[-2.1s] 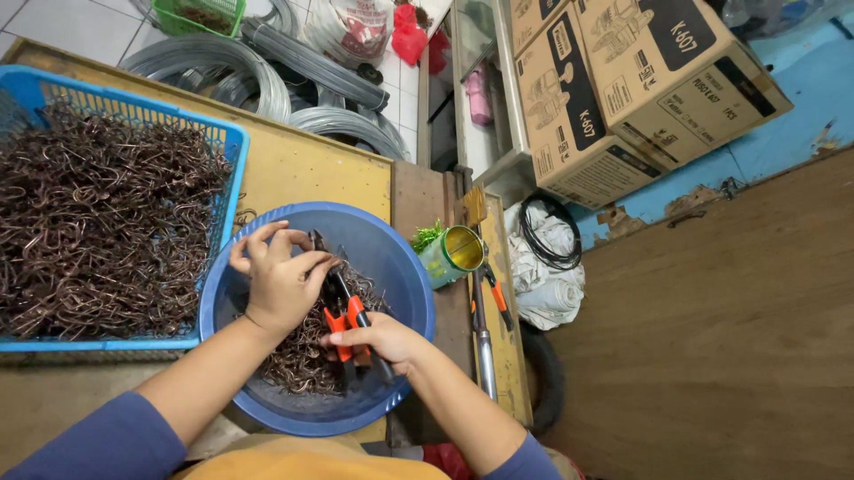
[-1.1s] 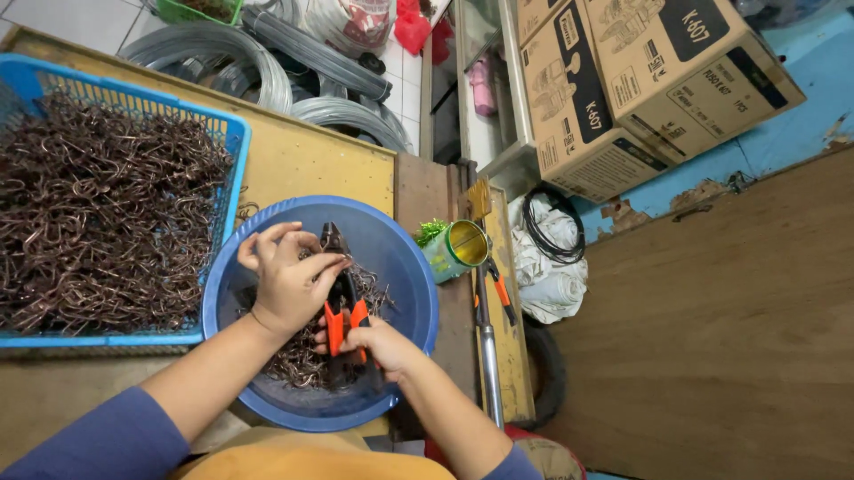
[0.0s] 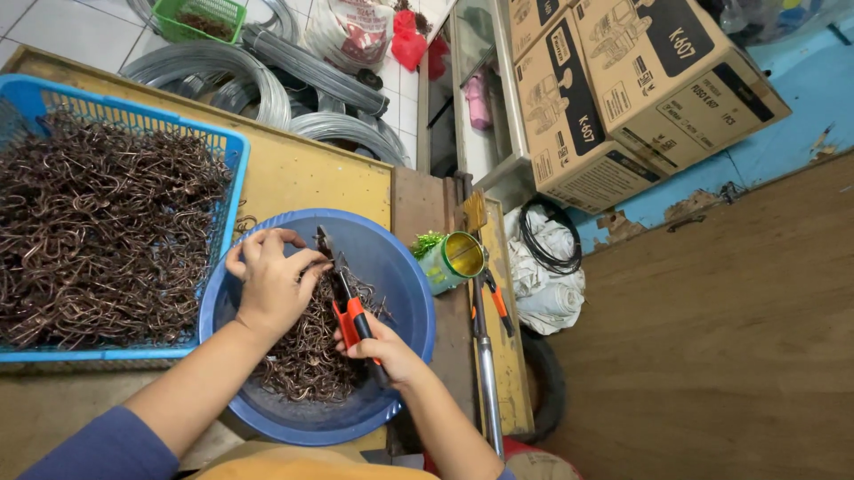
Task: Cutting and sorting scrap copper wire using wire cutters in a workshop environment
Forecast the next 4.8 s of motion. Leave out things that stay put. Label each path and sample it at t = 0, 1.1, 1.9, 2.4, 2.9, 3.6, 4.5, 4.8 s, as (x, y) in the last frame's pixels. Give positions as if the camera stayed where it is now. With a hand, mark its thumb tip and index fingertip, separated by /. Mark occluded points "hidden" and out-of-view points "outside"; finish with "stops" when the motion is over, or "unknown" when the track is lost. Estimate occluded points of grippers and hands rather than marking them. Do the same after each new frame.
right hand: (349, 355)/(338, 322) (345, 352)/(343, 343) (359, 356)/(347, 340) (343, 366)/(331, 347) (344, 364)/(334, 345) (344, 354)/(349, 347) (345, 323)/(330, 329) (366, 290)/(329, 331)

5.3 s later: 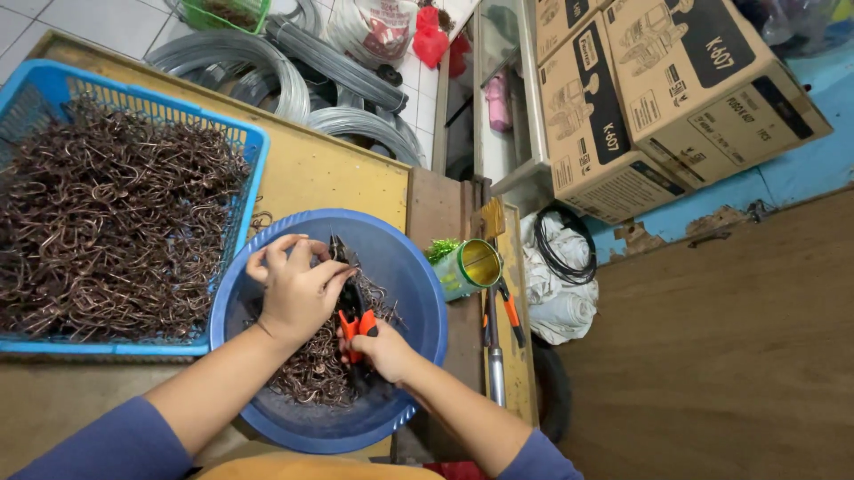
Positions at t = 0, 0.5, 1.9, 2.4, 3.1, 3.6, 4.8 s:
orange-and-black wire cutters: (352, 309) (349, 309) (424, 300) (396, 286) (364, 307) stops
left hand: (345, 269)/(338, 272) (344, 269)/(339, 272) (368, 299)/(356, 290) (240, 252)/(210, 219) (195, 295)/(195, 269) (176, 272)/(176, 261) (302, 274)/(310, 241)
right hand: (342, 344)/(340, 338) (342, 344)/(339, 342) (394, 326)/(413, 280) (377, 322)/(398, 274) (364, 339)/(362, 285) stops

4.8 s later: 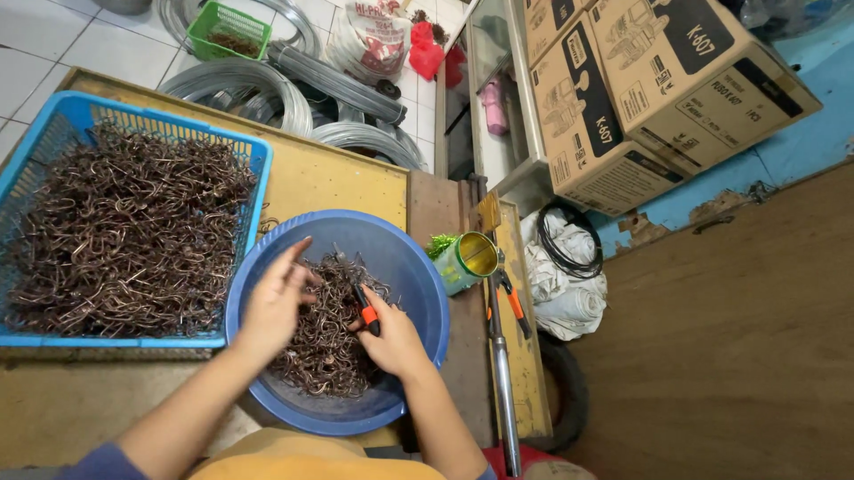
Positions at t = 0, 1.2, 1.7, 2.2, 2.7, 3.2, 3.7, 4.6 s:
orange-and-black wire cutters: (364, 307) (363, 309) (365, 309) (367, 299) (371, 289) stops
bent copper wire piece: hidden (329, 308) (337, 296) (335, 295) (336, 281) (340, 269) (341, 271) (341, 278)
left hand: (301, 272)/(307, 241) (324, 314)/(333, 305) (326, 302)/(335, 286) (331, 302)/(330, 291) (335, 282)/(333, 290) (342, 271)/(333, 276) (344, 274)/(336, 275) (346, 283)/(340, 281)
right hand: (363, 335)/(362, 286) (367, 337)/(357, 287) (368, 337)/(364, 282) (370, 333)/(361, 328) (370, 336)/(368, 326) (368, 336)/(368, 321) (371, 336)/(375, 329) (381, 336)/(384, 319)

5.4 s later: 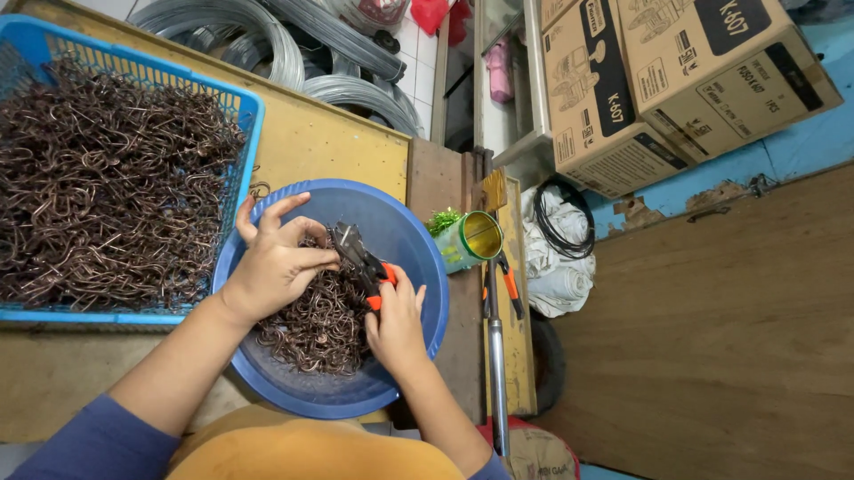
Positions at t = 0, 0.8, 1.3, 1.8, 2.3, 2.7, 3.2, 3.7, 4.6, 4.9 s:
orange-and-black wire cutters: (366, 267) (362, 271) (359, 271) (360, 270) (354, 267) (352, 264) (383, 267) (380, 276) (322, 309) (321, 305)
left hand: (342, 265)/(337, 260) (345, 267)/(338, 262) (339, 255)/(332, 251) (333, 252)/(327, 255) (337, 259)/(331, 255) (331, 257)/(324, 255) (329, 252)/(328, 247) (351, 290)/(356, 265) (173, 202)/(136, 188) (192, 206)/(184, 220)
right hand: (373, 314)/(377, 295) (362, 307)/(370, 272) (346, 308)/(374, 270) (363, 305)/(371, 268) (351, 297)/(365, 273) (361, 301)/(370, 286) (376, 285)/(386, 269) (381, 288)/(387, 248) (357, 316)/(348, 291) (359, 313)/(351, 290)

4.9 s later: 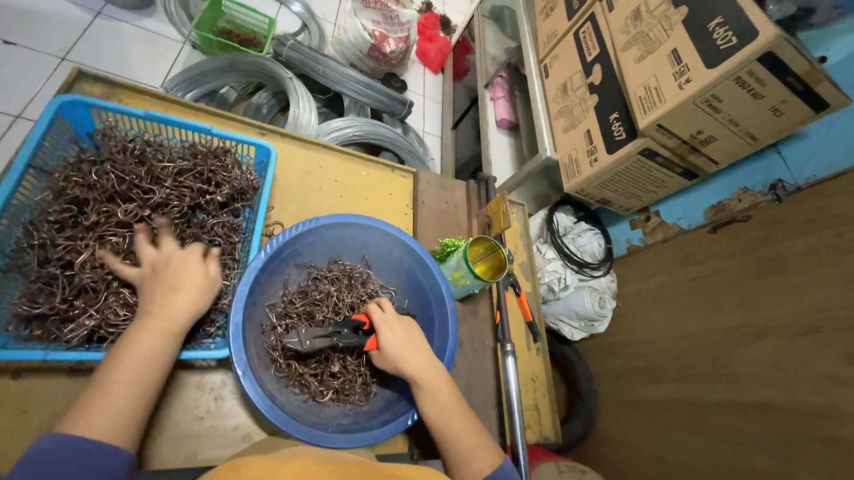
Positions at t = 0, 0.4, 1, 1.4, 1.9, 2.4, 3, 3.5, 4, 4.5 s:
orange-and-black wire cutters: (338, 336) (339, 338) (337, 340) (337, 340) (338, 339) (339, 339) (340, 338) (339, 338) (375, 293) (369, 299)
bent copper wire piece: hidden hidden hidden hidden hidden hidden (206, 245) (250, 248) (331, 276) (328, 281)
left hand: (216, 249)/(210, 262) (235, 288)/(231, 261) (235, 249)/(198, 253) (224, 267)/(204, 259) (213, 264)/(212, 258) (183, 237)/(195, 223) (221, 245)/(206, 249) (239, 249)/(256, 238) (332, 285)/(326, 270) (324, 287)/(333, 279)
right hand: (374, 342)/(366, 320) (376, 343)/(367, 320) (374, 345)/(366, 324) (374, 345)/(367, 323) (375, 347)/(367, 324) (376, 344)/(369, 323) (377, 345)/(369, 322) (377, 343)/(368, 318) (394, 317)/(392, 285) (393, 319)/(386, 289)

